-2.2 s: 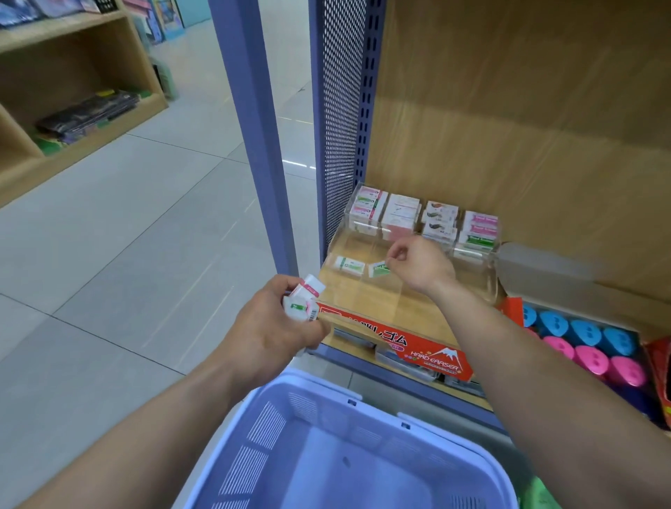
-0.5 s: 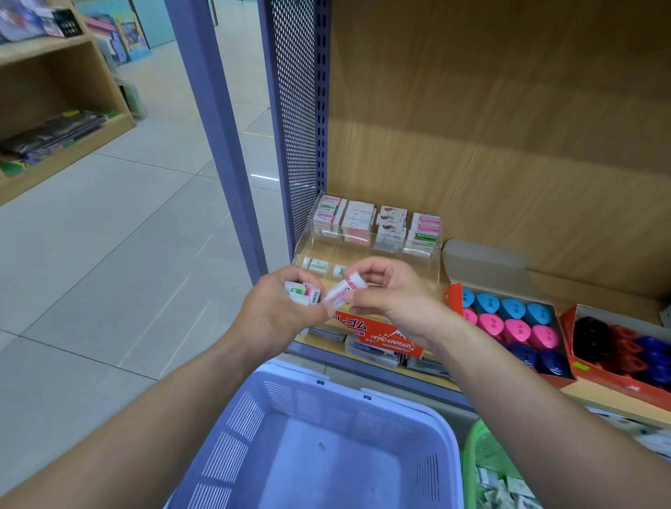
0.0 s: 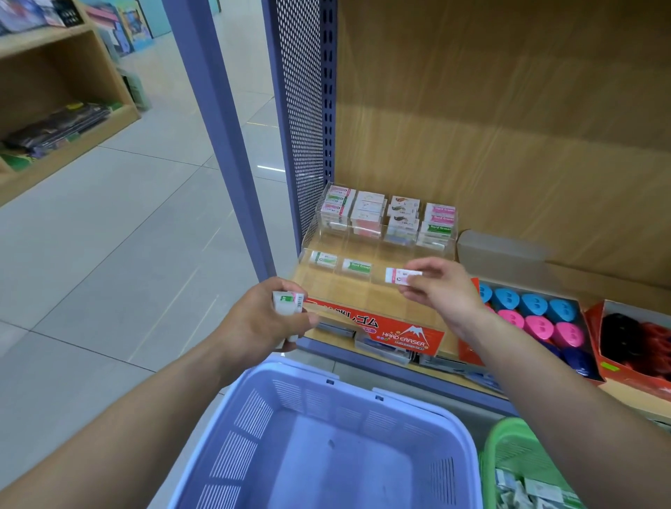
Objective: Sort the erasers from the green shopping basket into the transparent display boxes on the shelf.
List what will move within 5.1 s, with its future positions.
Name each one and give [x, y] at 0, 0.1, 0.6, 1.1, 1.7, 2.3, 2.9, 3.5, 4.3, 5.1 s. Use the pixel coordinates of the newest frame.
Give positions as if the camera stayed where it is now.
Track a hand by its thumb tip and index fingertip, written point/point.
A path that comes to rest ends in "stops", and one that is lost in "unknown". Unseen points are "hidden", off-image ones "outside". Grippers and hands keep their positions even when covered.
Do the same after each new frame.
white eraser with pink stripe: [403, 276] [391, 263] [324, 237] [326, 242] [328, 248] stops
white eraser with pink label: hidden hidden hidden [288, 280] [330, 285] [371, 246] [355, 254] [358, 254] stops
white eraser with pale green edge: hidden hidden hidden hidden hidden hidden hidden [338, 281] [405, 286] [386, 273]
white eraser with green label: [287, 302] [283, 300] [268, 292] [267, 283] [280, 279] [278, 290] [284, 287] [300, 278] [311, 293] [319, 292]
left hand: [319, 319]/[308, 299] [313, 315]/[303, 293] [292, 303]/[287, 282] [299, 294]/[285, 277] [316, 293]/[308, 277] [301, 301]/[298, 297] [306, 297]/[303, 287] [335, 297]/[326, 280] [325, 306]/[331, 297] [325, 304]/[329, 294]
right hand: [407, 283]/[405, 268] [396, 270]/[393, 256] [329, 231]/[330, 232] [305, 248]/[301, 253] [344, 285]/[341, 273] [381, 245]/[381, 239] [362, 248]/[360, 254] [348, 276]/[340, 264] [402, 286]/[402, 274] [391, 259]/[387, 265]

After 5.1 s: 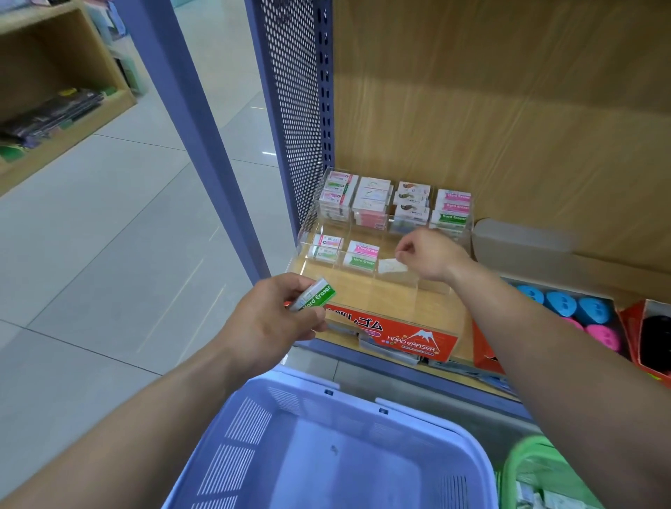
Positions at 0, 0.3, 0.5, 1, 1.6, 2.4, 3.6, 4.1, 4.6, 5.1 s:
white eraser with green label: [313, 296] [327, 296] [346, 298] [375, 297] [356, 247] hidden hidden hidden hidden hidden
left hand: [319, 310]/[325, 298] [336, 314]/[329, 295] [351, 318]/[350, 293] [344, 325]/[340, 291] [309, 303]/[307, 283] outside/[535, 505] outside outside outside outside
right hand: [398, 253]/[393, 259] [399, 248]/[393, 251] [364, 281]/[356, 269] [390, 299]/[388, 289] [355, 244]/[364, 259] outside outside/[504, 497] outside outside/[471, 501] outside

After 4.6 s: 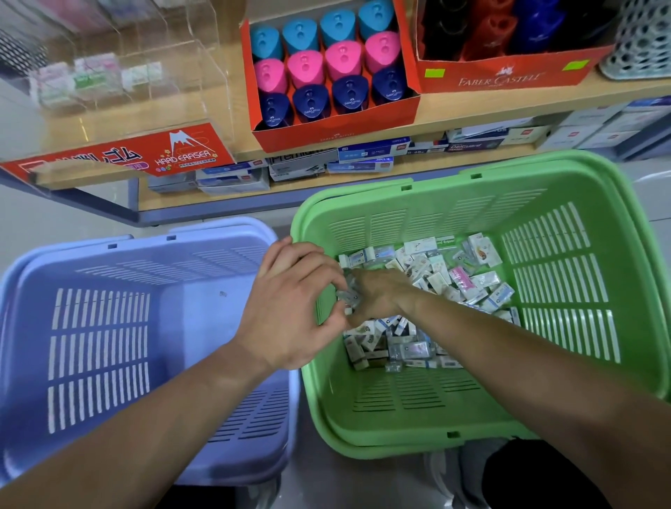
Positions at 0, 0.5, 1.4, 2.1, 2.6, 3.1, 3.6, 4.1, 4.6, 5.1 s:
handful of small erasers: [349, 291] [351, 291] [506, 271] [480, 269] [455, 270] [455, 270] [432, 266] [426, 265] [399, 252] [145, 253]
lavender wrapped eraser: hidden hidden hidden hidden hidden hidden hidden [479, 239] [481, 221] [306, 214]
mint green eraser: hidden hidden hidden hidden hidden hidden hidden hidden [375, 234] [104, 234]
left hand: [345, 303]/[343, 291] [344, 304]/[343, 292] [471, 327]/[456, 257] [501, 317]/[455, 266] [439, 281]/[423, 254] [463, 265]/[443, 254] [460, 255]/[417, 240] [481, 240]/[426, 237] [445, 252]/[426, 232] [201, 271]/[198, 239]
right hand: [344, 323]/[344, 279] [339, 316]/[346, 297] [484, 303]/[489, 265] [476, 269]/[477, 215] [473, 275]/[477, 232] [468, 277]/[470, 237] [475, 271]/[462, 242] [455, 263]/[463, 237] [467, 236]/[458, 219] [326, 230]/[310, 194]

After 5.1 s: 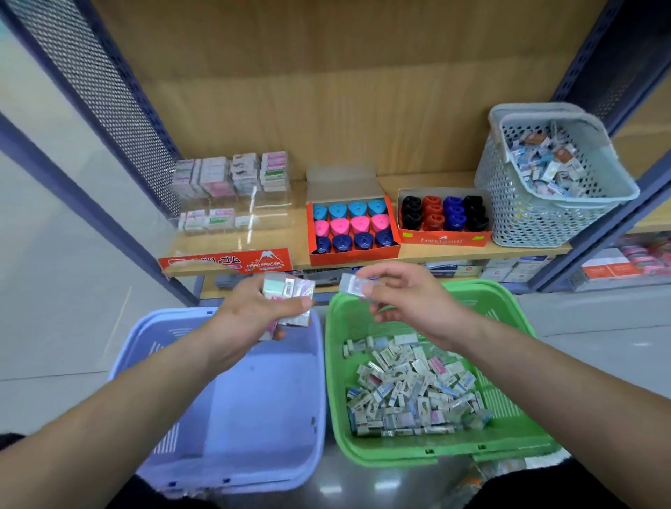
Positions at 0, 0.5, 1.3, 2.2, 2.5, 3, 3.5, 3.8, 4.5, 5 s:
handful of small erasers: [286, 297] [148, 285] [122, 245] [127, 244] [122, 244] [112, 239] [107, 235] [108, 245] [113, 244] [152, 257]
lavender wrapped eraser: [355, 285] [244, 244] [189, 199] [185, 205] [171, 202] [137, 194] [137, 194] [137, 194] hidden hidden
lavender wrapped eraser: hidden hidden [138, 242] [142, 239] [137, 239] [127, 232] [147, 230] [176, 208] [172, 207] [179, 213]
white eraser with brown picture: hidden hidden hidden hidden hidden hidden [122, 229] [123, 241] [128, 241] [177, 264]
mint green eraser: [274, 288] [132, 280] [110, 245] [115, 244] [110, 244] [97, 239] [92, 238] [93, 248] [100, 246] [144, 257]
left hand: [314, 304]/[303, 296] [173, 285]/[171, 277] [142, 240]/[133, 236] [144, 240]/[134, 235] [139, 239]/[128, 234] [137, 237]/[125, 227] [129, 231]/[129, 230] [129, 244]/[118, 237] [135, 245]/[122, 237] [176, 267]/[169, 252]
right hand: [364, 291]/[357, 278] [250, 250]/[251, 240] [197, 199]/[193, 193] [191, 195]/[194, 202] [183, 210]/[185, 211] [126, 224]/[121, 221] [150, 219]/[131, 218] [188, 208]/[185, 202] [177, 207]/[174, 205] [180, 258]/[181, 251]

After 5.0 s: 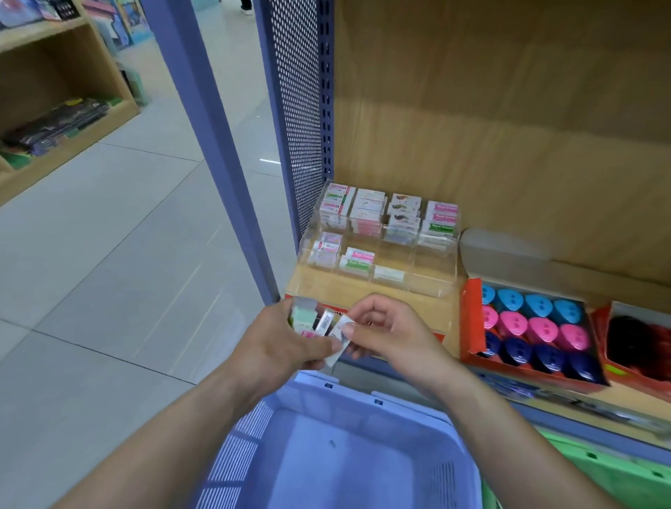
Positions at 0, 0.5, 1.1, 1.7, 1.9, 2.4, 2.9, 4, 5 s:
handful of small erasers: [312, 320] [328, 307] [333, 304] [333, 302] [336, 300] [336, 298] [339, 291] [304, 296] [301, 281]
white eraser with brown picture: [339, 339] [405, 304] [449, 258] [448, 260] [442, 256] [430, 280] hidden hidden hidden
white eraser with pink stripe: [325, 322] [339, 310] [344, 308] [345, 307] [349, 305] [352, 303] [365, 302] [346, 234] [325, 250]
mint green eraser: [303, 317] [322, 305] [328, 304] [327, 302] [330, 300] [329, 297] [339, 288] [310, 289] [305, 275]
left hand: [340, 346]/[331, 317] [360, 329]/[349, 308] [364, 321]/[352, 302] [364, 321]/[353, 303] [366, 319]/[355, 303] [363, 316]/[357, 303] [378, 305]/[373, 291] [329, 309]/[322, 293] [331, 290]/[326, 275]
right hand: [344, 331]/[347, 322] [414, 308]/[419, 299] [454, 243]/[444, 244] [438, 255]/[434, 242] [428, 257]/[444, 240] [425, 268]/[417, 267] [378, 285]/[367, 274] [359, 235]/[355, 228] [326, 273]/[316, 265]

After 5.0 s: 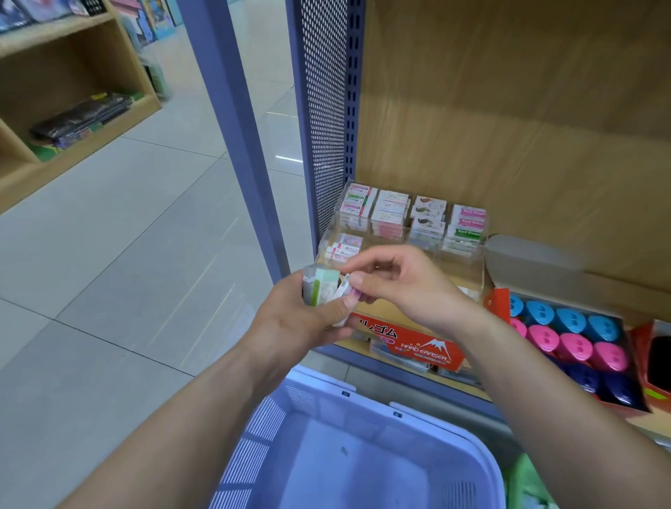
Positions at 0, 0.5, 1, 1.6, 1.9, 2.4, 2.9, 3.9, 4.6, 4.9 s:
handful of small erasers: [324, 287] [330, 298] [335, 296] [323, 288] [326, 284] hidden hidden hidden hidden hidden
white eraser with pink label: [347, 291] [381, 323] [388, 244] [378, 256] [378, 256] [378, 256] [378, 256] [378, 256] [378, 256] hidden
mint green eraser: [328, 280] [341, 297] [349, 295] [338, 289] [342, 285] [381, 282] [487, 335] [420, 265] hidden hidden
blue eraser in clear wrapper: hidden [324, 296] [328, 293] [312, 286] [314, 283] [324, 279] [404, 305] [359, 276] [360, 269] [359, 257]
left hand: [356, 298]/[350, 281] [348, 311]/[351, 300] [349, 307]/[348, 297] [341, 296]/[330, 284] [348, 298]/[333, 281] [342, 293]/[347, 278] [403, 309]/[404, 305] [355, 280]/[355, 271] [354, 275]/[354, 264] [359, 269]/[349, 259]
right hand: [350, 279]/[341, 271] [399, 327]/[392, 311] [400, 245]/[396, 235] [387, 252]/[382, 255] [364, 258]/[349, 254] [381, 274]/[362, 268] [479, 333]/[478, 317] [422, 259]/[427, 257] [395, 259]/[387, 251] [360, 267]/[362, 251]

